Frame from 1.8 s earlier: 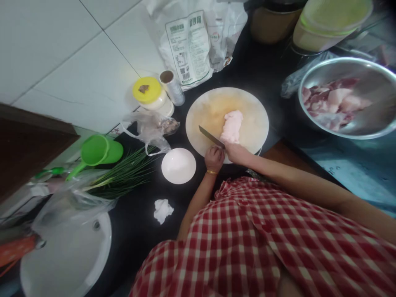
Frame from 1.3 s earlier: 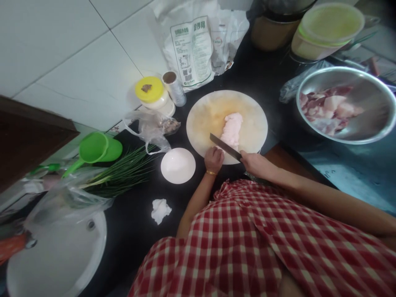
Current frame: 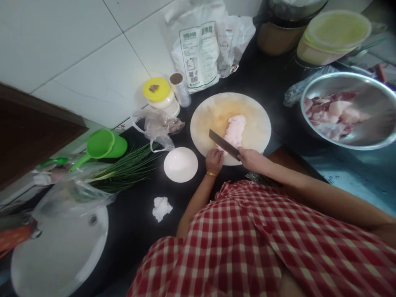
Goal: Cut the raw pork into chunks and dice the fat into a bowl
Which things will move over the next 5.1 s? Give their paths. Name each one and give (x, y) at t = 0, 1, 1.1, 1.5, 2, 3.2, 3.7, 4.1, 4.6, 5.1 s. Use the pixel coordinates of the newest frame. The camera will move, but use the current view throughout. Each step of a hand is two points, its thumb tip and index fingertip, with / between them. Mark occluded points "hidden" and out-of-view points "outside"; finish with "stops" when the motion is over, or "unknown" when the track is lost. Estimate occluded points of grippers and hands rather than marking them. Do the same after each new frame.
steel cleaver: (224, 144) (228, 144) (226, 147) (228, 150) (211, 140) (211, 138) (231, 127) (251, 129) (259, 122) (246, 131)
pile of diced pork fat: (235, 132) (235, 132) (235, 132) (235, 132) (235, 132) (235, 132) (235, 132) (235, 132) (246, 126) (243, 126)
left hand: (223, 154)/(224, 152) (221, 154)/(222, 152) (220, 154)/(221, 151) (220, 154)/(220, 152) (220, 154)/(221, 153) (218, 156)/(218, 154) (215, 151)/(215, 151) (217, 152)/(217, 150) (238, 144)/(224, 130) (242, 139)/(229, 120)
right hand: (239, 156)/(240, 154) (243, 158)/(244, 155) (241, 159)/(243, 157) (243, 163)/(244, 161) (224, 150)/(225, 148) (224, 149)/(224, 145) (242, 141)/(242, 142) (260, 143)/(258, 144) (267, 134)/(264, 135) (251, 137)/(245, 137)

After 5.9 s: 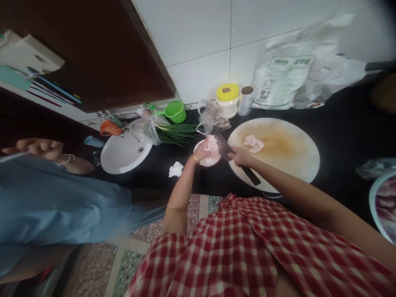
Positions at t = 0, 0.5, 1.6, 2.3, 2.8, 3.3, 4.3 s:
steel cleaver: (224, 148) (260, 146) (289, 169) (272, 170) (244, 165) (252, 157) hidden
pile of diced pork fat: (212, 146) (209, 152) stops
small handful of pork fat pieces: (253, 144) (253, 144) (258, 164) (258, 166) (237, 147) hidden hidden
left hand: (211, 153)/(208, 138) (206, 151)/(208, 144) (254, 163)/(254, 161) (259, 176)/(252, 159) (243, 156)/(239, 148) (205, 151)/(206, 147) (197, 160)/(195, 154)
right hand: (229, 155)/(229, 154) (267, 161)/(267, 163) (286, 187)/(281, 187) (269, 186)/(266, 185) (242, 173)/(240, 173) (260, 173)/(259, 174) unknown

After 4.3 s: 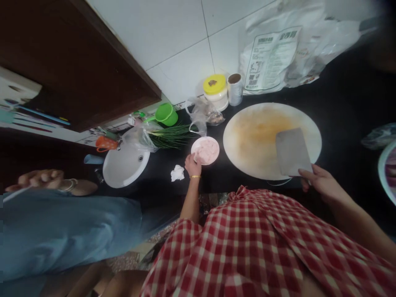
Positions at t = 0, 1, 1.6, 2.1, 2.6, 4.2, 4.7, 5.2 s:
steel cleaver: hidden (312, 156) (272, 137) (272, 142) (264, 131) stops
small white bowl: (205, 151) hidden (204, 156) (228, 149) (294, 171) outside outside outside
pile of diced pork fat: (206, 152) hidden (206, 157) (231, 150) (302, 175) outside outside outside

